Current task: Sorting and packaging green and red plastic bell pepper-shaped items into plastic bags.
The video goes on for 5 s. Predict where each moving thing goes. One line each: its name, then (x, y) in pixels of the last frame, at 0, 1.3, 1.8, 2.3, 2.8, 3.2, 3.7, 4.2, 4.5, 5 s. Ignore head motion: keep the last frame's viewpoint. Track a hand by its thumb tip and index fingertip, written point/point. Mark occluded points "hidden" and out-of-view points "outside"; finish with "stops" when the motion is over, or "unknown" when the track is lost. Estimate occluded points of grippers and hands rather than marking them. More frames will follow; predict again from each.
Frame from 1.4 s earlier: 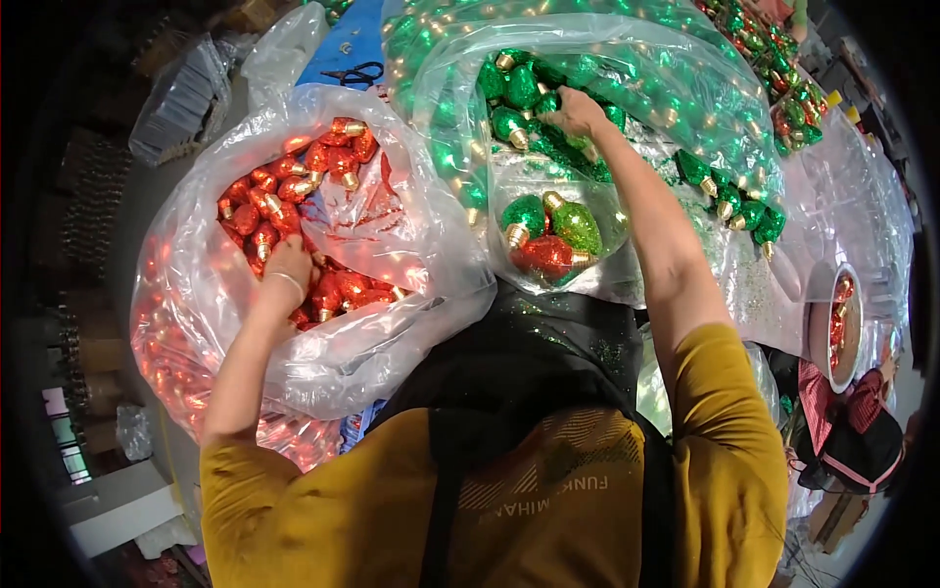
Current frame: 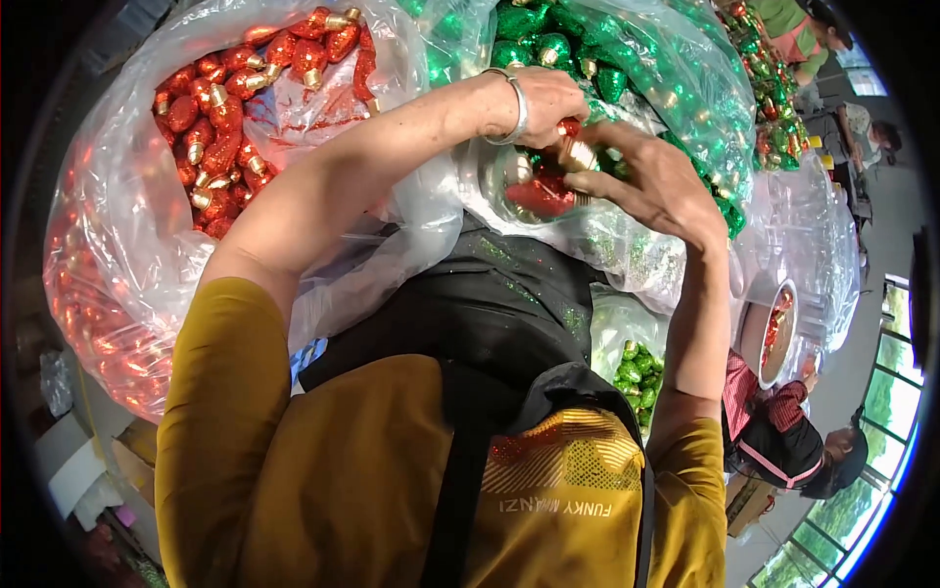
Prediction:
clear plastic cup filled with bulbs: (540, 179) (547, 177) (550, 180) (559, 169) (565, 154) (771, 180) (769, 181) (777, 176) stops
dark green glitter bulb: (602, 156) (602, 155) (602, 155) (602, 155) (648, 139) (830, 195) (796, 203) (793, 190) stops
lime green glitter bulb: hidden (626, 158) (610, 156) (555, 174) (722, 167) (802, 176) (778, 177) (781, 161) stops
left hand: (550, 151)/(568, 125) (550, 146)/(566, 119) (548, 139)/(563, 117) (563, 119)/(582, 94) (581, 163)/(603, 142) (342, 70)/(348, 53) (251, 188)/(243, 168) (250, 215)/(253, 192) (247, 218)/(247, 195) (396, 59)/(389, 53)
right hand: (586, 179)/(592, 134) (597, 83)/(610, 106) (639, 107)/(653, 121) (575, 180)/(599, 175) (592, 207)/(598, 188) (804, 222)/(808, 214) (773, 184)/(781, 188) (749, 262)/(757, 272) (762, 274)/(770, 274) (601, 224)/(610, 211)

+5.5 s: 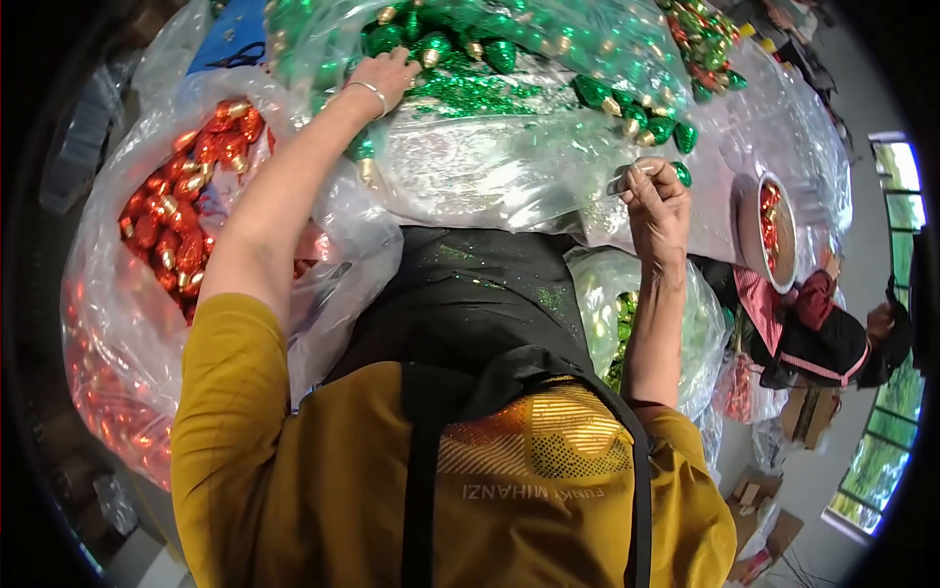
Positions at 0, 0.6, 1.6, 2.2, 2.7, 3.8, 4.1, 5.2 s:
clear plastic cup: hidden hidden (738, 142) (738, 142) (738, 142) (781, 126) (774, 128) hidden
left hand: (399, 81)/(413, 65) (374, 94)/(394, 62) (339, 121)/(353, 83) (340, 124)/(350, 86) (346, 123)/(368, 81) (356, 128)/(373, 89) (380, 104)/(397, 71) (358, 131)/(373, 93)
right hand: (636, 172)/(632, 172) (647, 204)/(638, 208) (856, 251)/(853, 251) (794, 241)/(794, 248) (774, 139)/(786, 116) (797, 131)/(798, 131) (778, 125)/(772, 116) (753, 112)/(774, 98)

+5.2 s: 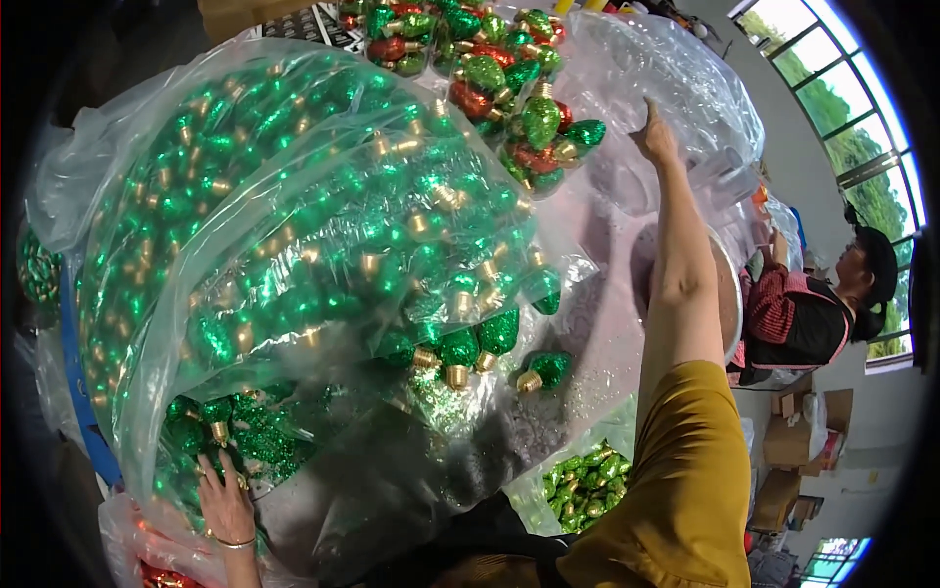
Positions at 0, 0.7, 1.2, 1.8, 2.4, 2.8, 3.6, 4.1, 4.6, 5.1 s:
clear plastic cup: hidden hidden (631, 325) (319, 520) (304, 512) (304, 512) (304, 512) (304, 512) (304, 512) (323, 519)
clear plastic cup: (624, 179) (647, 262) (635, 305) (615, 365) stops
red glitter bulb: hidden hidden hidden outside outside (237, 529) (232, 574) (244, 555) (332, 543) (332, 543)
dark green glitter bulb: hidden hidden (208, 457) (205, 577) (262, 578) (281, 540) (281, 559) (308, 546) (333, 534) (333, 534)
lime green glitter bulb: hidden hidden hidden hidden hidden hidden hidden (585, 470) (439, 482) (304, 514)
left hand: (234, 488)/(216, 453) (235, 476)/(217, 442) (229, 474)/(205, 455) outside outside/(253, 584) (299, 564)/(264, 537) (293, 569)/(267, 537) (307, 555)/(287, 531) (245, 575)/(231, 544) (292, 587)/(289, 581)
right hand: (626, 132)/(646, 94) (677, 186)/(682, 189) (646, 250)/(665, 226) (339, 563)/(336, 551) (418, 438)/(422, 418) (432, 483)/(440, 454) (597, 445)/(620, 441) (576, 486)/(601, 474) outside outside/(295, 575)

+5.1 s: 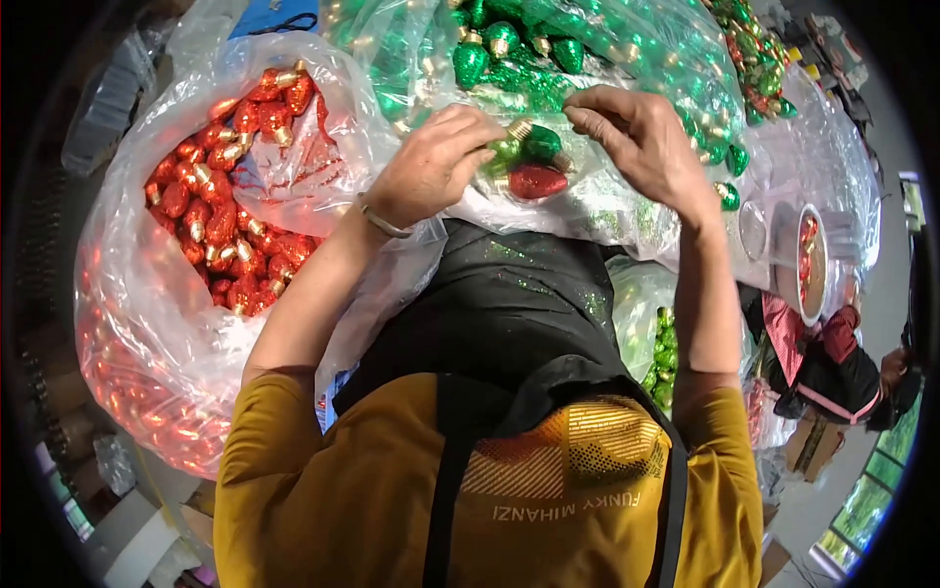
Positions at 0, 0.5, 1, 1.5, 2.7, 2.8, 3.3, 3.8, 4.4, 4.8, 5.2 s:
clear plastic cup: (526, 159) (515, 180) (527, 176) (539, 150) stops
red glitter bulb: hidden hidden hidden hidden (278, 247) (285, 242) (344, 58) (567, 136) (554, 120) stops
left hand: (487, 151)/(502, 136) (479, 154)/(494, 144) (486, 145)/(503, 135) (422, 72)/(441, 49) (301, 252)/(290, 228) (302, 251)/(293, 232) (377, 83)/(338, 12) (558, 138)/(571, 108) (559, 113)/(620, 89) (556, 123)/(608, 85) (567, 95)/(590, 50)
right hand: (579, 104)/(581, 95) (511, 176)/(500, 161) (544, 144)/(529, 98) (712, 269)/(712, 272) (696, 119)/(710, 115) (685, 103)/(693, 93) (676, 114)/(674, 109) (654, 135)/(661, 120) (659, 117)/(656, 111) (638, 88)/(639, 79) (686, 96)/(690, 82)

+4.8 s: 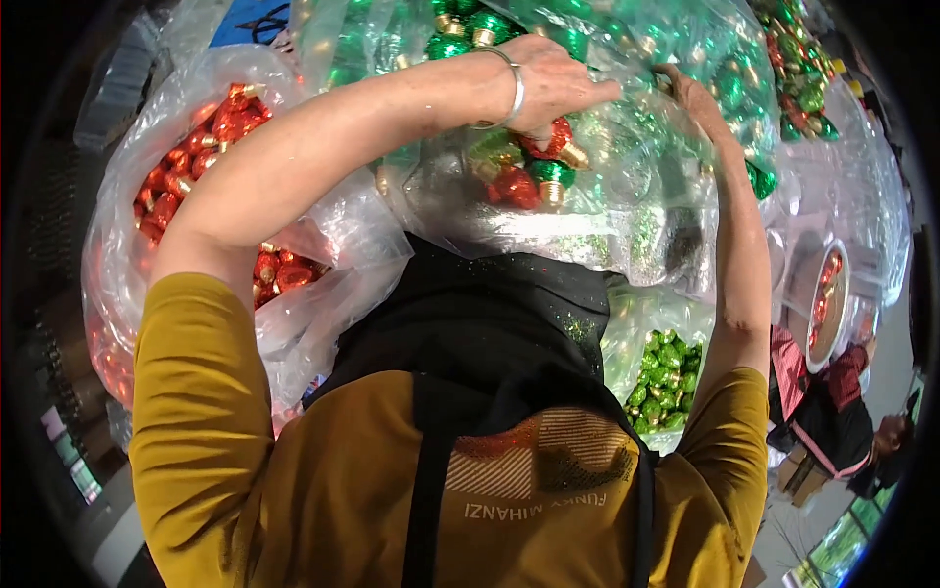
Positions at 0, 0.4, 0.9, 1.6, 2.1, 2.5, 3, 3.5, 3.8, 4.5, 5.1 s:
clear plastic cup: (526, 171) (526, 171) (522, 169) (513, 176) (515, 179) (518, 175) (504, 170) (504, 170) (504, 170) (510, 178) (509, 191)
dark green glitter bulb: hidden (687, 85) (553, 147) (558, 142) (563, 141) (826, 184) (765, 164) (712, 154) (686, 150) stops
dark green glitter bulb: hidden hidden (476, 123) (483, 159) (490, 174) (483, 156) (472, 153) (472, 153) (472, 153) (473, 166) hidden
lime green glitter bulb: hidden hidden hidden hidden hidden hidden hidden hidden (689, 350) (531, 201) (517, 211)
left hand: (538, 140)/(608, 94) (547, 111)/(579, 54) (477, 161)/(484, 139) (477, 128)/(495, 112) (487, 158)/(494, 133) (491, 179)/(502, 124) (458, 182)/(478, 128) (462, 182)/(489, 133) (455, 194)/(464, 143) (469, 185)/(480, 144) (460, 176)/(461, 159)
right hand: (656, 90)/(659, 79) (710, 109)/(717, 91) (576, 126)/(569, 115) (535, 63)/(539, 81) (561, 88)/(570, 69) (857, 173)/(861, 172) (787, 235)/(788, 235) (633, 329)/(640, 320) (708, 341)/(718, 334) (496, 179)/(499, 144) (516, 183)/(496, 162)

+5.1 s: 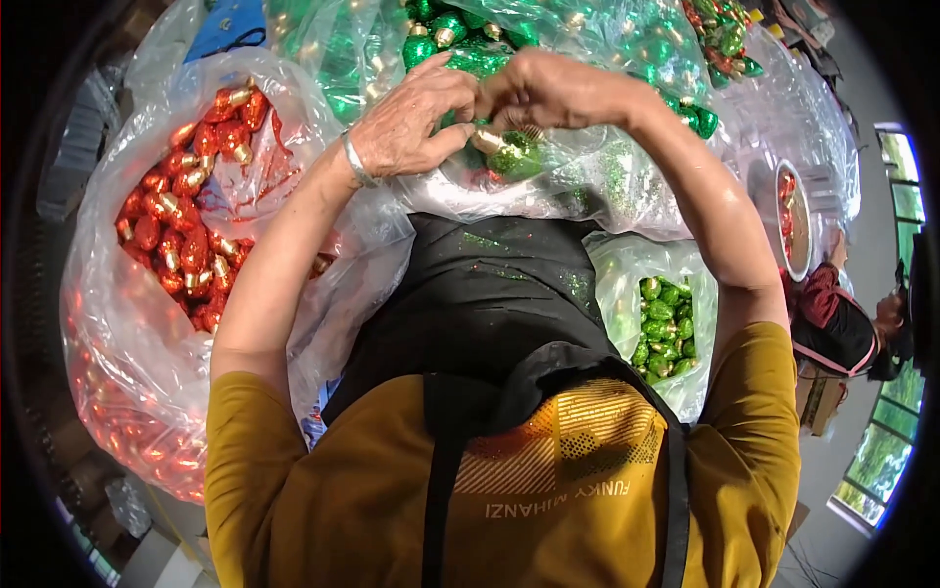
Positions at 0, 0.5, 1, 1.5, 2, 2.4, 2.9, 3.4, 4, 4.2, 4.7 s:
clear plastic cup: (496, 150) (503, 146) (520, 140) (541, 152) (518, 165) (502, 160) (510, 159) stops
red glitter bulb: hidden hidden (517, 104) (511, 132) (511, 132) (511, 132) (511, 132) (511, 132) (511, 132) (511, 132) hidden
dark green glitter bulb: (633, 107) (633, 107) (633, 107) (633, 107) (633, 107) (633, 107) (633, 107) (633, 107) (652, 94) (636, 92) (523, 106)
dark green glitter bulb: hidden hidden (518, 127) (475, 163) (475, 163) (475, 163) (475, 163) (475, 163) (475, 163) (475, 163) hidden
lime green glitter bulb: (513, 154) (511, 137) (527, 168) stops
lime green glitter bulb: hidden hidden hidden hidden hidden hidden (704, 146) (682, 120) (663, 152) (651, 171) hidden
red glitter bulb: hidden hidden hidden hidden hidden hidden hidden (197, 234) (515, 173) (493, 176) (505, 173)
left hand: (460, 129)/(458, 116) (475, 102)/(490, 82) (509, 95)/(515, 63) (542, 139)/(524, 101) (519, 176)/(523, 129) (510, 158)/(506, 113) (228, 259)/(222, 251) (192, 234)/(187, 226) (482, 156)/(495, 136) (462, 154)/(480, 136) (466, 178)/(496, 149)
right hand: (507, 132)/(486, 120) (524, 135)/(507, 117) (533, 134)/(504, 101) (682, 291)/(681, 296) (618, 328)/(627, 316) (629, 314)/(629, 307) (696, 114)/(702, 106) (669, 92)/(661, 66) (653, 107)/(663, 94) (665, 97)/(634, 83) (523, 116)/(542, 85)

